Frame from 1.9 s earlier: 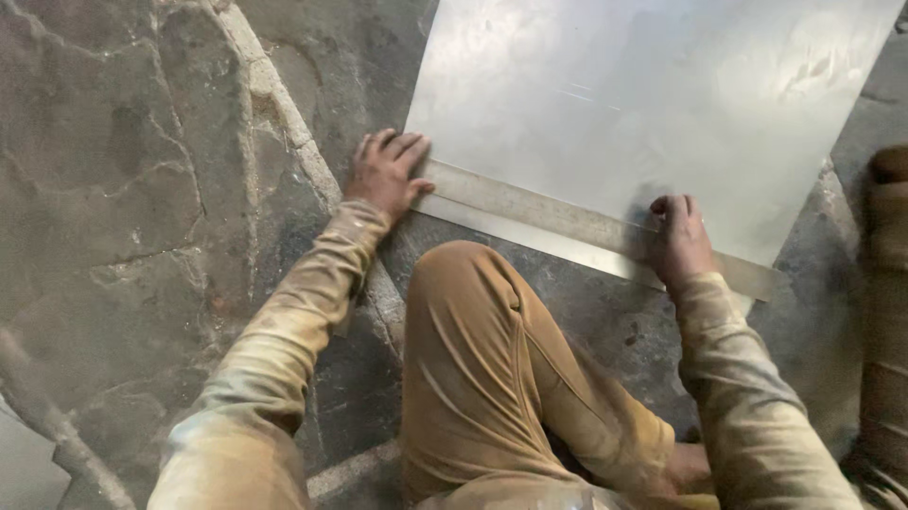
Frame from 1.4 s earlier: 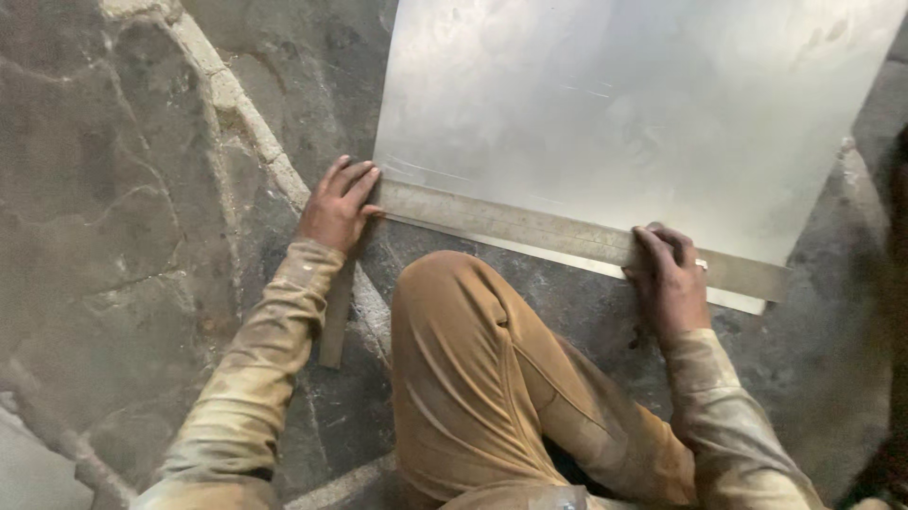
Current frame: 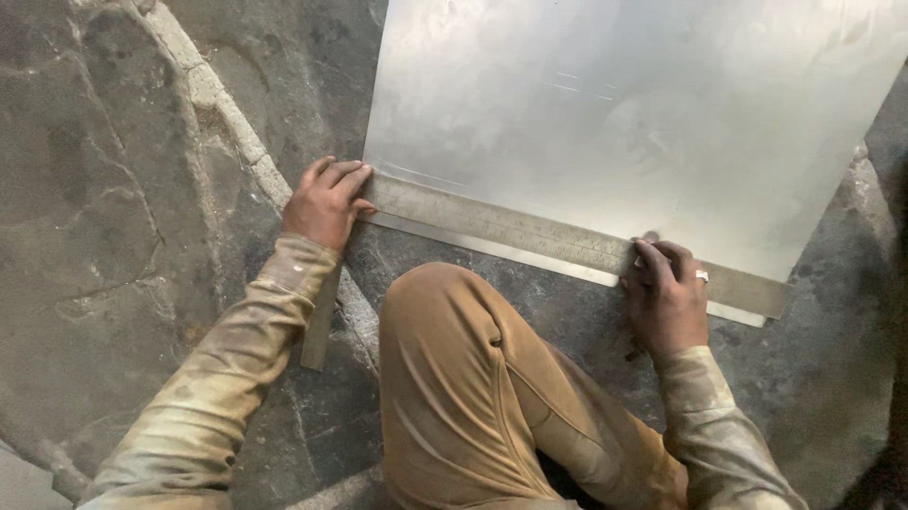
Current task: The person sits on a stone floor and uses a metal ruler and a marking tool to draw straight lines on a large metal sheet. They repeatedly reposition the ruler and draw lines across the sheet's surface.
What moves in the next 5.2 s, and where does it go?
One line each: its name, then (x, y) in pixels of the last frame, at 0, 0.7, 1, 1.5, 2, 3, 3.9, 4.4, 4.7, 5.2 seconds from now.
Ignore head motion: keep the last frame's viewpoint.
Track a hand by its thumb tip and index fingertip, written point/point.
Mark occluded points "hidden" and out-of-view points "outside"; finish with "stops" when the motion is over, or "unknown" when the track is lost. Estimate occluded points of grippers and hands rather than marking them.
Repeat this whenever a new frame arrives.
L-shaped metal ruler: (546, 238) (526, 225) (588, 241) (524, 227) (557, 200) (533, 252) stops
small dark marking tool: (637, 255) (578, 197) (388, 165) (598, 187) (616, 217) (653, 276) (657, 274) (661, 281) stops
left hand: (373, 209)/(366, 165) (432, 219)/(427, 186) (440, 218)/(425, 191) (432, 215)/(428, 188) (399, 182)/(393, 130) (361, 219)/(343, 167) (365, 229)/(352, 186) stops
right hand: (628, 279)/(640, 244) (587, 218)/(568, 187) (403, 164)/(391, 161) (618, 197)/(598, 187) (643, 247)/(673, 201) (643, 294)/(660, 266) (656, 306)/(660, 278) (653, 310)/(663, 274) (655, 308)/(657, 271) (664, 301)/(661, 276)

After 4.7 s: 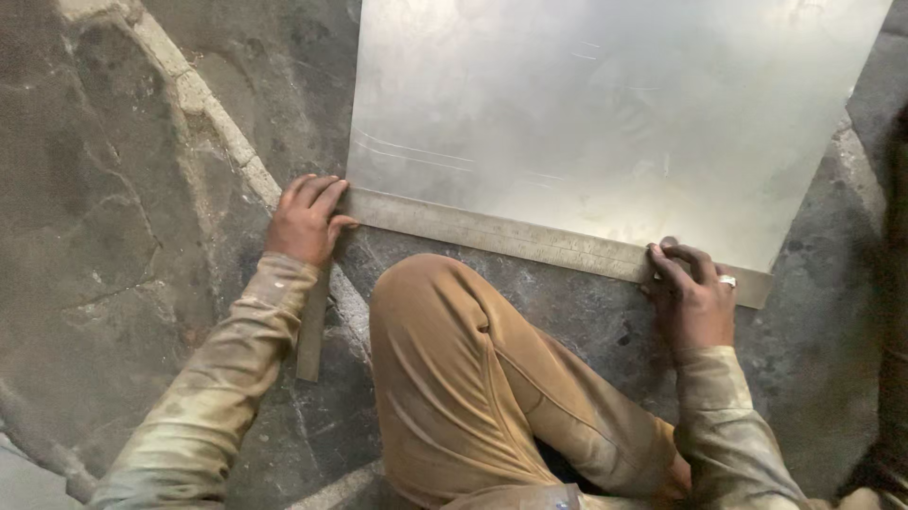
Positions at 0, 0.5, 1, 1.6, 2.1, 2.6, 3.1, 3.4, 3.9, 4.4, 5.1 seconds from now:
L-shaped metal ruler: (528, 241) (529, 239) (539, 233) (600, 245) (502, 229) (531, 224) (547, 205) (545, 205) (543, 205) (550, 202) (568, 210)
small dark marking tool: (655, 269) (657, 266) (656, 261) (362, 168) (539, 214) (675, 231) hidden hidden hidden (581, 186) (423, 155)
left hand: (354, 224)/(340, 180) (356, 221)/(343, 177) (368, 221)/(362, 182) (436, 229)/(422, 209) (428, 233)/(418, 201) (349, 220)/(310, 196) (381, 192)/(389, 193) (387, 185)/(400, 189) (385, 186)/(397, 190) (387, 185)/(397, 194) (383, 193)/(393, 202)
right hand: (651, 285)/(650, 248) (660, 279)/(656, 254) (679, 278)/(663, 252) (372, 171)/(365, 169) (542, 221)/(530, 217) (676, 244)/(678, 218) (688, 249)/(668, 212) (687, 243)/(673, 214) (683, 245)/(675, 214) (579, 204)/(574, 183) (425, 162)/(432, 152)

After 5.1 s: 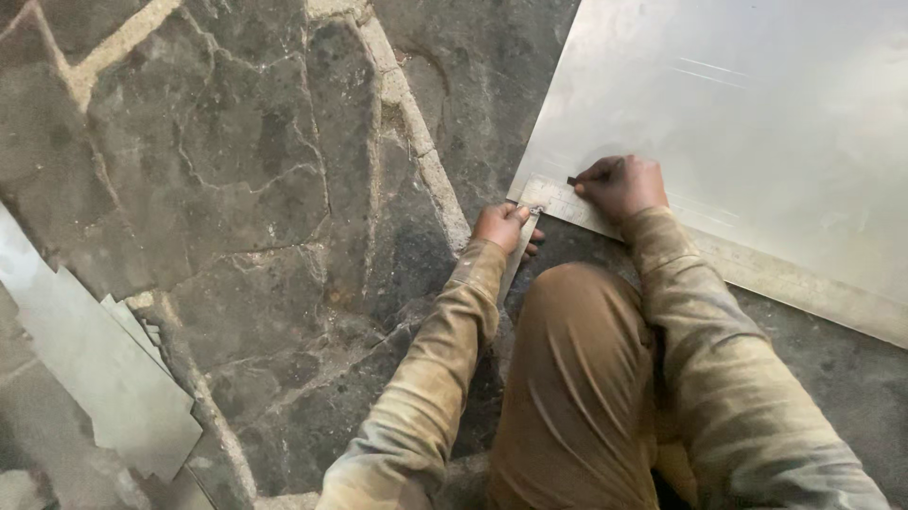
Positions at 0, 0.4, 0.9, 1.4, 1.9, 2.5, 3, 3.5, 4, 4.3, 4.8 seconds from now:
L-shaped metal ruler: (724, 259) (727, 259) (734, 264) (692, 246) (723, 265) (724, 266) (702, 260) (654, 245) (662, 249) stops
small dark marking tool: (576, 180) (574, 180) (588, 183) (714, 120) (882, 298) (871, 303) (711, 230) (650, 205) (643, 210) (643, 211) (634, 205)
right hand: (578, 187)/(585, 178) (584, 173)/(588, 169) (592, 190)/(597, 181) (715, 121)/(711, 129) (863, 348)/(895, 296) (855, 321)/(860, 280) (716, 238)/(719, 227) (654, 212)/(657, 203) (648, 216)/(652, 206) (648, 216)/(652, 208) (638, 207)/(641, 200)

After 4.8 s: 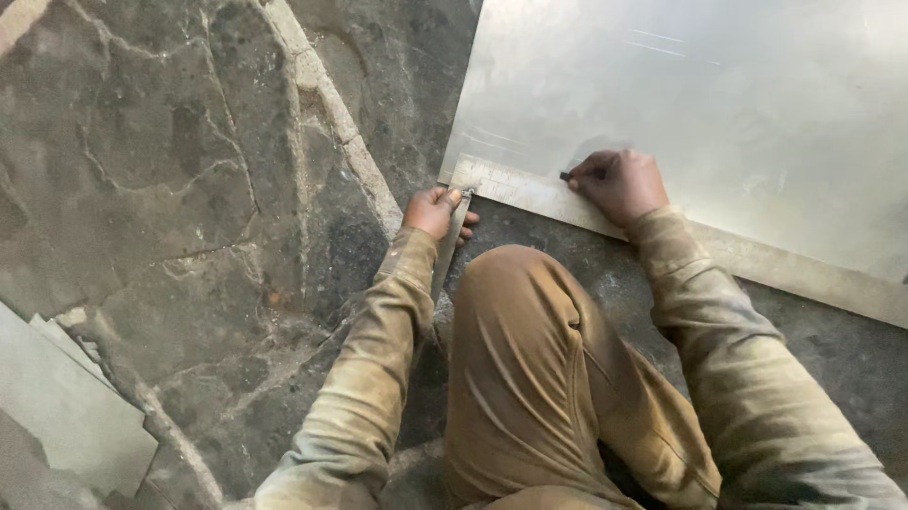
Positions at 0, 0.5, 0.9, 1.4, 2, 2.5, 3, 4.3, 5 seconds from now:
L-shaped metal ruler: (603, 220) (589, 212) (647, 232) (641, 232) (650, 233) (644, 233) (661, 233) outside (617, 239)
small dark marking tool: (567, 176) (562, 177) (656, 200) (643, 202) (681, 178) (655, 209) (745, 234) hidden hidden
large square metal sheet: (688, 85) (688, 85) (688, 85) (688, 85) (688, 85) (688, 85) (688, 85) (657, 78) (683, 171)
left hand: (457, 189)/(464, 199) (453, 190)/(460, 200) (447, 192)/(453, 201) (446, 192)/(454, 201) (446, 188)/(451, 201) (444, 193)/(451, 203) (455, 181)/(461, 191) (432, 148)/(412, 156) (447, 231)/(444, 217)
right hand: (571, 177)/(575, 170) (589, 155)/(590, 156) (666, 209)/(667, 198) (650, 207)/(648, 196) (688, 175)/(691, 171) (661, 215)/(663, 206) (731, 253)/(754, 207) (797, 375)/(829, 357) (674, 319)/(707, 288)

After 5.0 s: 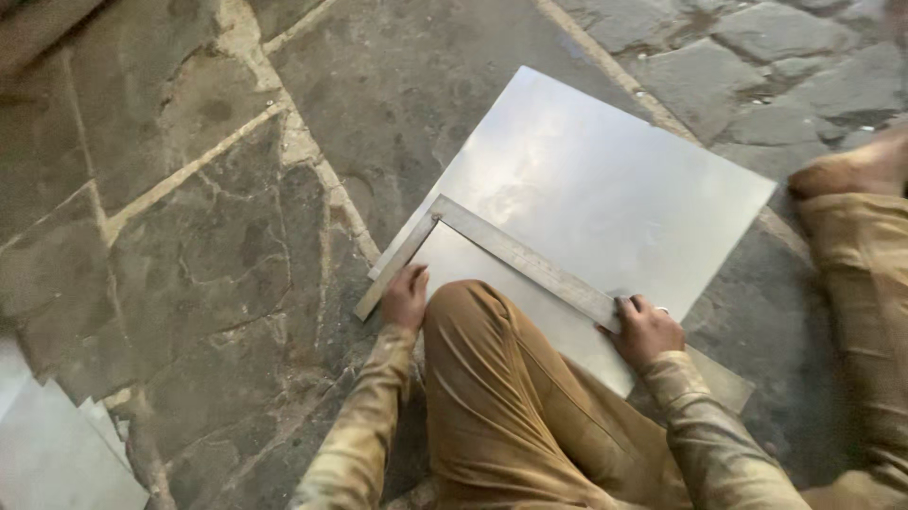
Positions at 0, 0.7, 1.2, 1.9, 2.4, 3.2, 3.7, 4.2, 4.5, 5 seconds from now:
L-shaped metal ruler: (546, 275) (541, 259) (533, 260) (535, 261) (538, 258) (532, 254) (535, 257) (552, 256) (461, 192) (559, 258)
small dark marking tool: hidden hidden (676, 346) (686, 358) (686, 356) (678, 344) (680, 342) (598, 245) (467, 172) (568, 240)
left hand: (424, 275)/(422, 267) (433, 207)/(441, 178) (429, 208)/(433, 175) (432, 208)/(439, 177) (434, 200)/(443, 173) (427, 206)/(434, 180) (425, 203)/(434, 179) (530, 247)/(477, 198) (523, 237)/(485, 197) (536, 251)/(486, 201)
right hand: (601, 329)/(618, 303) (685, 358)/(692, 329) (669, 364)/(681, 331) (685, 376)/(695, 350) (681, 372)/(695, 355) (672, 356)/(683, 328) (673, 363)/(684, 331) (605, 255)/(597, 242) (476, 175)/(468, 170) (568, 240)/(568, 234)

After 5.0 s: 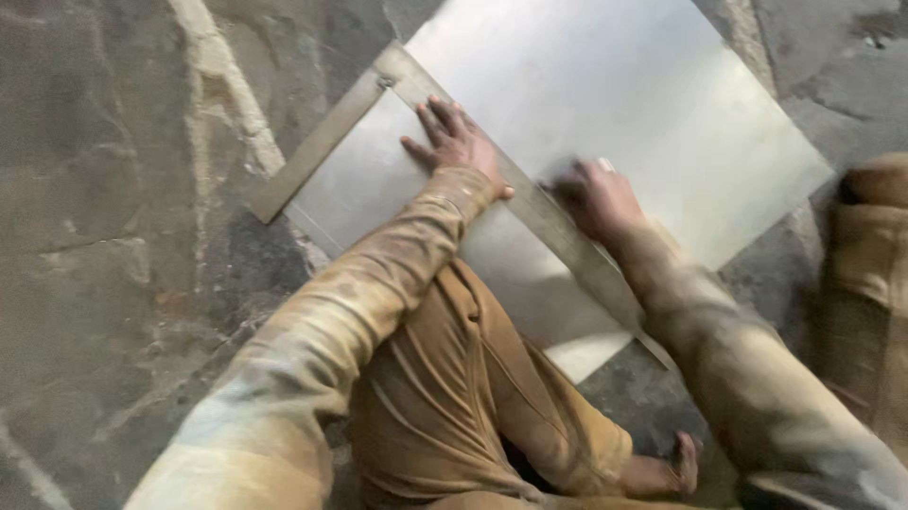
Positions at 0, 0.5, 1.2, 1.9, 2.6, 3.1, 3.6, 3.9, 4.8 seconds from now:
L-shaped metal ruler: (536, 210) (540, 219) (500, 210) (506, 210) (502, 209) (513, 206) (418, 98) (532, 218) (513, 213)
small dark marking tool: (553, 187) (652, 313) (628, 331) (625, 327) (633, 334) (636, 316) (423, 66) (639, 295) (646, 289)
left hand: (508, 194)/(452, 106) (465, 151)/(442, 80) (370, 116)/(381, 62) (378, 106)/(390, 58) (356, 95)/(375, 56) (433, 133)/(404, 67) (496, 172)/(454, 107) (507, 202)/(452, 123) (424, 173)/(434, 106)
right hand: (554, 188)/(555, 178) (648, 327)/(666, 299) (625, 350)/(639, 321) (621, 341)/(632, 320) (626, 350)/(643, 321) (632, 328)/(638, 298) (444, 78)/(432, 69) (633, 297)/(626, 284) (584, 314)/(629, 264)

